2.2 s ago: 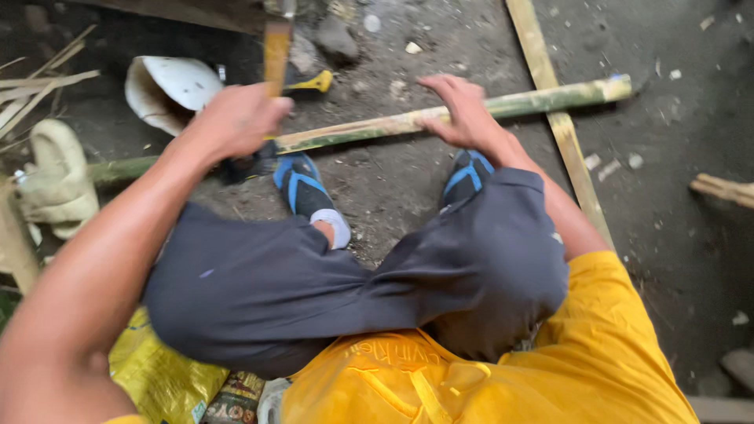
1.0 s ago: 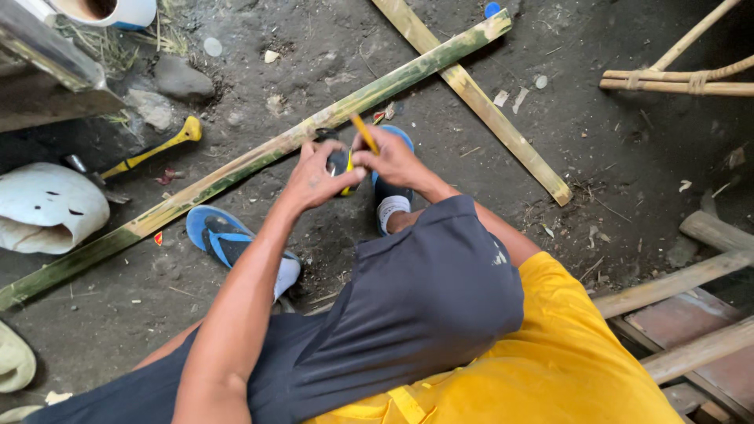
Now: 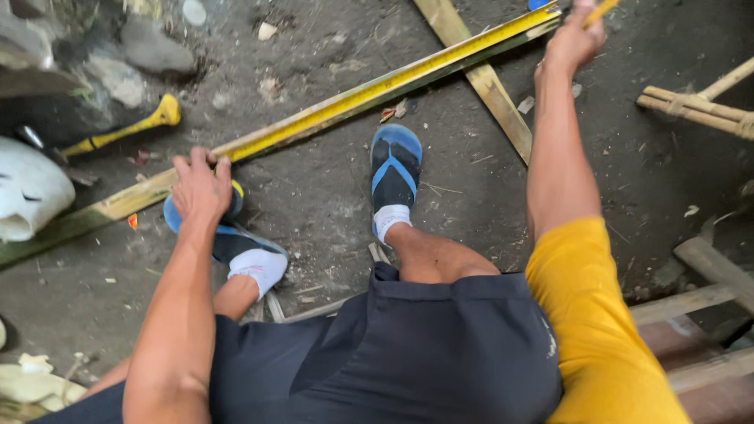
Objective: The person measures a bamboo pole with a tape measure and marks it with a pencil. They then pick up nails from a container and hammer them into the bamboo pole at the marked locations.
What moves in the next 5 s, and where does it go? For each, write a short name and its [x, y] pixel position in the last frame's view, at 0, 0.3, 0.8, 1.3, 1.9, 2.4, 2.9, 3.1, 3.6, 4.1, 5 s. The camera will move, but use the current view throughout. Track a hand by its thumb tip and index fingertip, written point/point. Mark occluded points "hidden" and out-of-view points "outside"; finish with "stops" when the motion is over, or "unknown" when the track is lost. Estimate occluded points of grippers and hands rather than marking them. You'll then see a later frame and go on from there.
black and yellow tape measure: [229, 198] [233, 192] [240, 192] [244, 196] [248, 197] [254, 197] [173, 251] hidden hidden hidden [227, 262]
yellow pencil: [601, 11] [444, 106] [366, 114] [352, 118] [367, 133] [373, 131] [382, 129] [364, 128] [170, 239] [185, 227] [136, 185]
left hand: [226, 163]/[207, 158] [222, 156]/[206, 157] [222, 160]/[207, 162] [225, 164]/[209, 165] [230, 165]/[214, 167] [236, 168]/[222, 170] [150, 233]/[133, 229] [160, 232]/[141, 227] [170, 221]/[152, 217] [170, 216]/[152, 211] [217, 271]/[228, 250]
right hand: outside/[561, 0] [415, 90]/[418, 87] [341, 113]/[347, 111] [357, 134]/[356, 101] [345, 125]/[347, 120] [353, 130]/[360, 127] [372, 128]/[373, 121] [364, 132]/[370, 125] [179, 224]/[181, 220] [192, 214]/[195, 211] [168, 148]/[172, 142]

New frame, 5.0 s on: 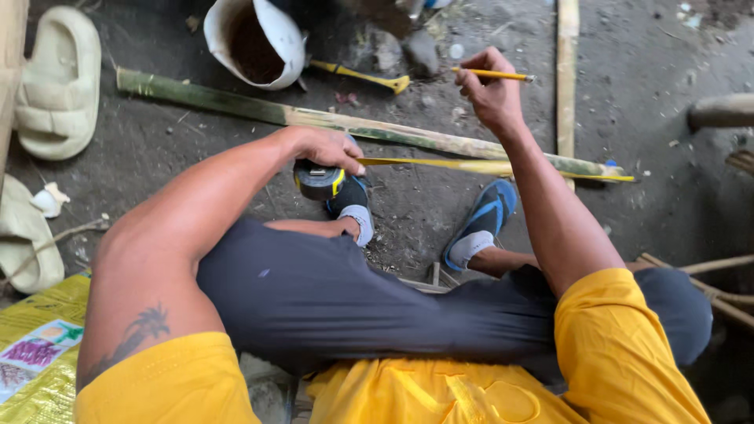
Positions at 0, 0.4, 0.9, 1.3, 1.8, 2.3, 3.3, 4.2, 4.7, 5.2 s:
black and yellow tape measure: [318, 179] [304, 204] [284, 238] [271, 261] stops
yellow pencil: [492, 74] [485, 141] [416, 217] [402, 214] stops
claw hammer with yellow and black handle: [351, 74] [351, 74] [351, 74] [351, 74] [351, 74] [351, 74] [351, 74] [351, 74] [351, 74] [393, 78]
white cut plastic container: [254, 42] [254, 42] [254, 42] [254, 42] [254, 42] [254, 42] [303, 65] [296, 30] [296, 47] [308, 18]
short pale bamboo slat: hidden hidden hidden hidden hidden hidden [610, 111] [436, 131] [419, 127] [419, 127]
left hand: [356, 172]/[354, 167] [308, 186]/[304, 179] [286, 227]/[281, 218] [303, 179]/[303, 170] [361, 130]/[364, 122] [315, 122]/[305, 111] [302, 65]/[302, 69] [295, 46]/[292, 35] [320, 58]/[321, 55] [299, 122]/[297, 115]
right hand: [458, 74]/[462, 73] [455, 147]/[458, 152] [411, 209]/[419, 201] [479, 1]/[487, 3] outside unknown

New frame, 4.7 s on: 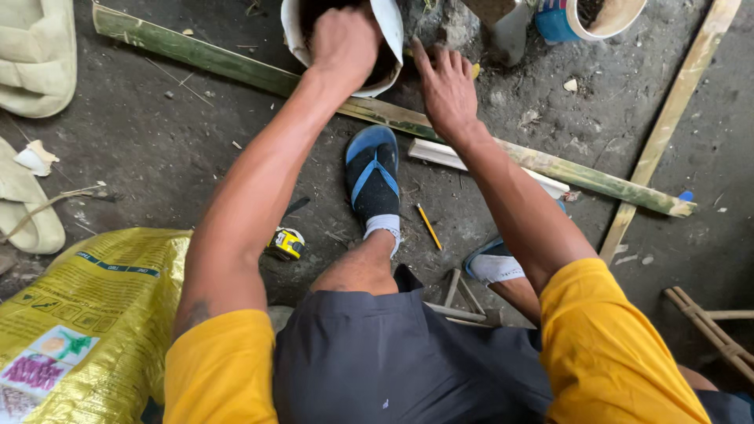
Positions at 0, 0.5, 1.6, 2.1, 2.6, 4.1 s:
long green split bamboo pole: [395, 118] [395, 118] [418, 116] [401, 142] [402, 23] [244, 32]
claw hammer with yellow and black handle: [422, 57] [459, 87] [532, 166] [704, 271] [749, 243] [641, 211]
white cut plastic container: [343, 38] [424, 33] stops
short pale bamboo slat: [489, 168] [489, 168] [550, 175] [728, 268] [749, 250] [615, 208]
left hand: [367, 35]/[368, 29] [336, 137]/[335, 129] [436, 132]/[445, 124] [486, 158]/[491, 147] outside [336, 187]/[331, 185]
right hand: [430, 77]/[421, 40] [475, 105]/[473, 78] [522, 186]/[531, 162] [693, 237]/[744, 251] [692, 197]/[730, 198] [616, 167]/[648, 162]

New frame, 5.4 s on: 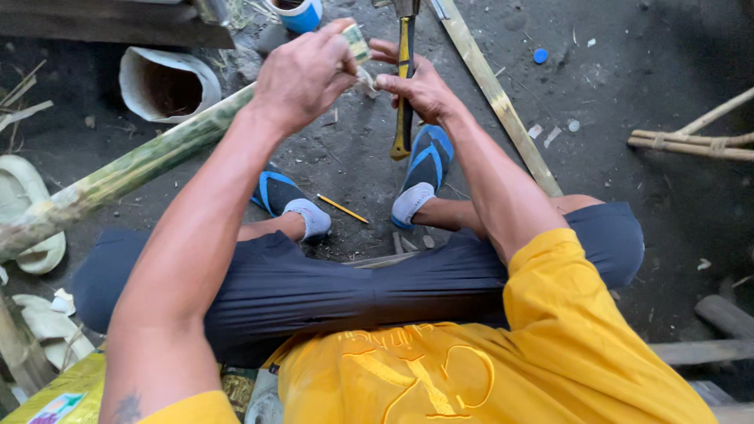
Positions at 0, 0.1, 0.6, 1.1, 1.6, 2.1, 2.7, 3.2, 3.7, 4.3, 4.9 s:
long green split bamboo pole: [135, 167] [144, 162] [151, 179] [140, 168] [123, 221] [97, 221] [116, 238] [101, 237] [98, 213] [113, 200] [105, 229]
claw hammer with yellow and black handle: [404, 71] [397, 73] [398, 61] [400, 44] outside outside stops
short pale bamboo slat: [368, 80] [370, 80] [375, 56] [380, 31] [377, 31] [396, 19] [419, 4] stops
short pale bamboo slat: hidden hidden hidden hidden hidden hidden outside outside outside outside [384, 87]
small metal nails: hidden hidden [366, 85] [347, 76] hidden hidden hidden hidden hidden hidden hidden
left hand: [350, 82]/[342, 63] [355, 79]/[347, 58] [371, 88]/[356, 73] [353, 80]/[343, 63] [339, 136]/[329, 124] [320, 149]/[315, 137] [317, 164]/[323, 153] [310, 156]/[311, 147] [320, 143]/[315, 131] [344, 160]/[344, 132] [339, 164]/[329, 157]
right hand: [381, 87]/[382, 58] [368, 94]/[368, 60] [375, 85]/[375, 63] [377, 55]/[379, 22] outside outside outside outside outside [430, 9]/outside [397, 128]/[384, 96]

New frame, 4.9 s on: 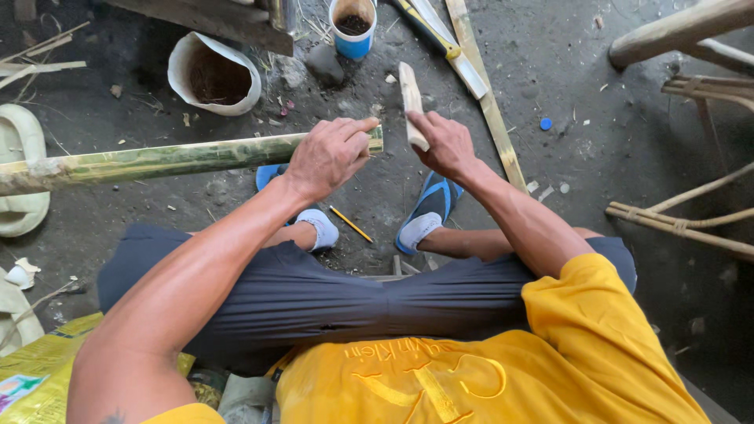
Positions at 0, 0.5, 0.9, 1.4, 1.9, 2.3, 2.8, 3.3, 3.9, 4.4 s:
long green split bamboo pole: [135, 164] [147, 156] [174, 146] [186, 139] [189, 137] [194, 136] [189, 124] [206, 111] [189, 144] [184, 137]
claw hammer with yellow and black handle: [421, 24] [421, 24] [421, 24] [421, 24] [421, 24] [421, 24] [421, 24] [451, 35] [532, 143] [507, 142]
short pale bamboo slat: [412, 106] [389, 131] [389, 125] hidden hidden hidden hidden hidden [415, 96] [405, 98]
left hand: [368, 157]/[362, 148] [372, 148]/[366, 134] [374, 141]/[367, 130] [377, 137]/[369, 128] [378, 134]/[369, 124] [382, 135]/[374, 124] [386, 123]/[389, 112] [394, 92]/[393, 84] [410, 94]/[409, 85] [405, 81]/[402, 74]
right hand: [416, 145]/[412, 113] [377, 145]/[388, 112] [373, 136]/[385, 105] [376, 136]/[384, 105] [377, 136]/[386, 107] [379, 136]/[388, 107] [428, 69]/[441, 36] [438, 41]/[445, 38] [523, 161]/[534, 124] [511, 178]/[530, 125]

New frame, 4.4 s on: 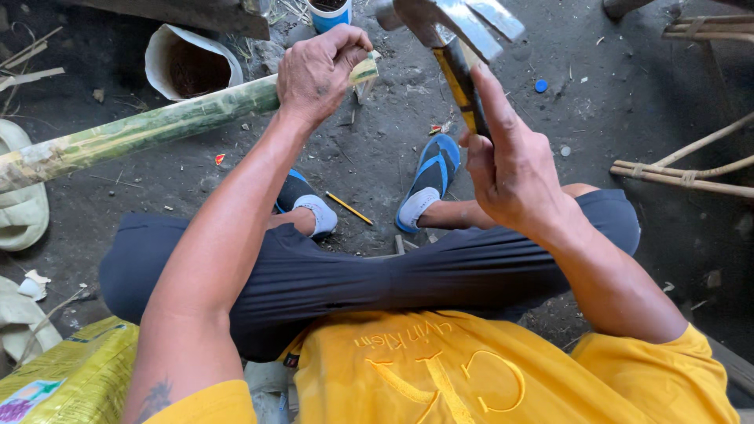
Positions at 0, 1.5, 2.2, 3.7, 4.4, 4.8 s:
long green split bamboo pole: [135, 133] [144, 161] [168, 154] [129, 155] [123, 152] [136, 151]
claw hammer with yellow and black handle: [465, 100] [476, 114] [457, 157] [423, 144] [378, 119] [389, 95]
short pale bamboo slat: [370, 68] [368, 93] [381, 99] hidden hidden hidden
left hand: [367, 49]/[363, 41] [377, 144]/[376, 101] [372, 138]/[370, 102] [371, 103]/[363, 67] [361, 96]/[331, 80] [358, 95]/[335, 77]
right hand: [485, 142]/[495, 80] [466, 164]/[484, 108] [434, 173]/[438, 136] [465, 167]/[477, 110] [426, 132]/[421, 78] [437, 123]/[438, 76]

